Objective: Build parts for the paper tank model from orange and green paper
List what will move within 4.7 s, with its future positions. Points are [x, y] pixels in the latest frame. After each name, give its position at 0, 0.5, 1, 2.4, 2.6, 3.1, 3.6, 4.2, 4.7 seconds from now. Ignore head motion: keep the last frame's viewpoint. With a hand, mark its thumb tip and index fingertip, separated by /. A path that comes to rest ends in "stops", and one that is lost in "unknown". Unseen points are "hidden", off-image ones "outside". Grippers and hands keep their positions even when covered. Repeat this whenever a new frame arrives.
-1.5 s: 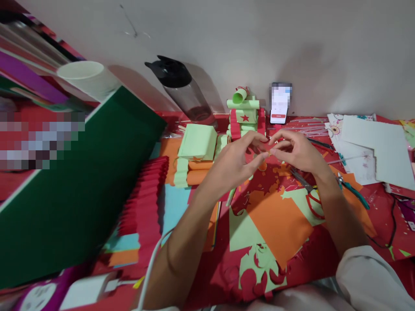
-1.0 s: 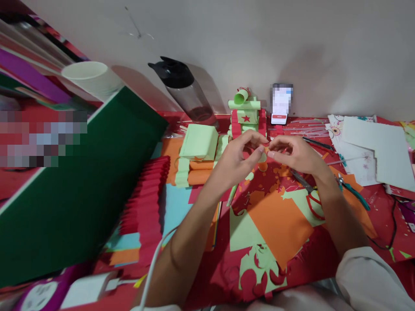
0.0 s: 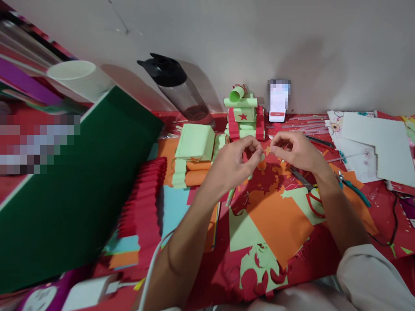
small orange paper star: [267, 151] [267, 151] [264, 150] [263, 151] [258, 149] stops
blue hot glue gun: hidden hidden hidden hidden [322, 168] [316, 167] [322, 158] [310, 124] [315, 134]
left hand: [261, 151]/[258, 156] [261, 153]/[259, 156] [257, 151]/[254, 155] [255, 154]/[252, 157] [252, 152]/[249, 155] stops
right hand: [270, 150]/[272, 153] [271, 150]/[272, 154] [270, 149]/[270, 152] [276, 146]/[277, 149] [298, 152]/[308, 157] [319, 182]/[333, 177] [326, 170]/[343, 166] [324, 142]/[314, 133] [302, 146]/[306, 149]

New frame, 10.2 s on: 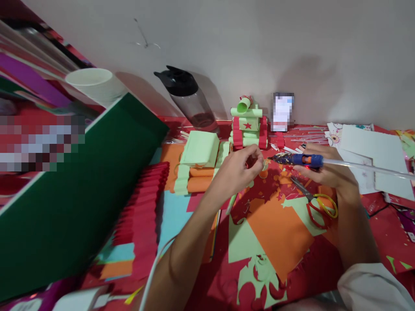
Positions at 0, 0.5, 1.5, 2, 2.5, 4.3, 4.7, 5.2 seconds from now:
blue hot glue gun: [298, 160] [298, 162] [300, 163] [303, 160] [298, 159] [322, 144] [308, 154] [306, 154]
left hand: [260, 162]/[259, 165] [259, 162]/[258, 165] [258, 160]/[256, 164] [259, 159]/[257, 163] [258, 161]/[258, 163] [255, 155]/[252, 160] stops
right hand: [291, 165]/[311, 168] [290, 168]/[310, 170] [293, 168]/[312, 170] [295, 165]/[312, 165] [292, 165]/[309, 166] [318, 159]/[323, 160] [307, 164]/[311, 162] [309, 164]/[313, 157]

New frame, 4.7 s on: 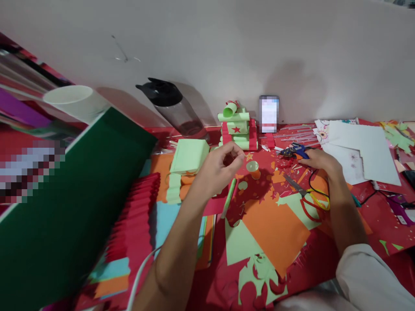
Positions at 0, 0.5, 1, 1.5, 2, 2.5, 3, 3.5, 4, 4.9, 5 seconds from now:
small orange paper star: [249, 156] [250, 158] [244, 156] [240, 154] [246, 159] [250, 162] [257, 157] [266, 152] [268, 157] [270, 151] [270, 152]
orange paper tube with green end caps: [254, 171] [254, 171] [255, 170] [264, 165] [266, 163] [266, 164] [267, 163] [271, 157] [272, 160] [271, 155] [272, 155]
left hand: [243, 158]/[240, 161] [243, 160]/[241, 163] [240, 156]/[235, 161] [234, 155]/[231, 160] [238, 163]/[238, 165] [242, 162]/[242, 165] [246, 164]/[248, 166] [249, 168]/[261, 154] [256, 174]/[266, 157] [262, 174]/[272, 149] [262, 174]/[274, 152]
right hand: [299, 161]/[303, 159] [300, 161]/[303, 154] [251, 177]/[250, 165] [261, 175]/[261, 164] [260, 173]/[262, 159] [259, 173]/[261, 160] [259, 173]/[262, 160] [266, 164]/[265, 153] stops

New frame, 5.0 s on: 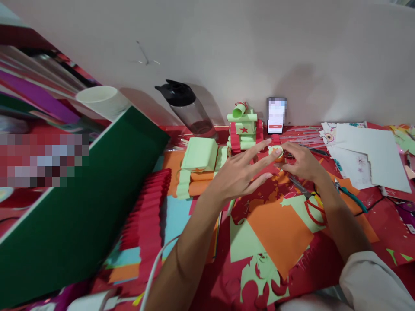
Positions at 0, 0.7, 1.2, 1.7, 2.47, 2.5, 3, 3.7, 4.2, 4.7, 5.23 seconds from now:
orange paper tube with green end caps: [278, 155] [273, 166] [268, 157] [269, 151] [278, 152] [278, 152] [284, 149] [294, 134] [285, 143] [267, 162] [266, 171]
green and orange paper tank body: [201, 166] [201, 166] [201, 166] [201, 166] [201, 166] [201, 166] [210, 161] [256, 165] [263, 175] stops
thin green paper stick: [231, 206] [231, 206] [231, 206] [231, 206] [231, 206] [231, 206] [231, 206] hidden hidden [234, 201] [233, 197]
left hand: [268, 174]/[280, 153] [269, 158]/[270, 141] [263, 154]/[260, 145] [262, 157]/[258, 148] [220, 153]/[202, 135] [217, 155]/[197, 137] [209, 157]/[197, 136] [257, 162]/[249, 143] [267, 176]/[258, 153] [233, 194]/[235, 184] [231, 193]/[237, 179]
right hand: [274, 164]/[272, 154] [268, 162]/[270, 156] [272, 165]/[267, 153] [280, 155]/[278, 145] [284, 157]/[281, 150] [285, 157]/[282, 149] [290, 153]/[288, 146] [301, 138]/[300, 133] [292, 146]/[290, 141] [274, 163]/[271, 158] [273, 176]/[270, 167]

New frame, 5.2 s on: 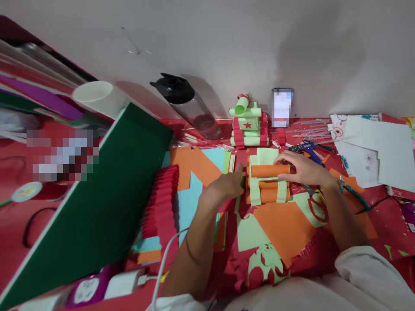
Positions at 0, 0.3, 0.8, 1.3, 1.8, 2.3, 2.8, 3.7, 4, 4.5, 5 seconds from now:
blue hot glue gun: [308, 150] [308, 150] [308, 150] [308, 150] [308, 150] [308, 150] [308, 150] [307, 149] [308, 149] [325, 133] [333, 132]
left hand: [237, 190]/[242, 174] [230, 175]/[236, 164] [262, 173]/[261, 164] [260, 178]/[260, 166] [257, 179]/[258, 165] [262, 174]/[264, 165] [263, 174]/[264, 165] [265, 174]/[268, 166] [264, 171]/[269, 162] [264, 174]/[274, 162] [270, 172]/[274, 160]
right hand: [278, 176]/[274, 167] [277, 177]/[274, 169] [278, 174]/[274, 164] [280, 174]/[278, 170] [283, 177]/[277, 166] [286, 175]/[279, 165] [286, 164]/[281, 167] [313, 156]/[324, 161] [306, 157]/[317, 161] [324, 145]/[326, 149] [328, 148]/[329, 138]

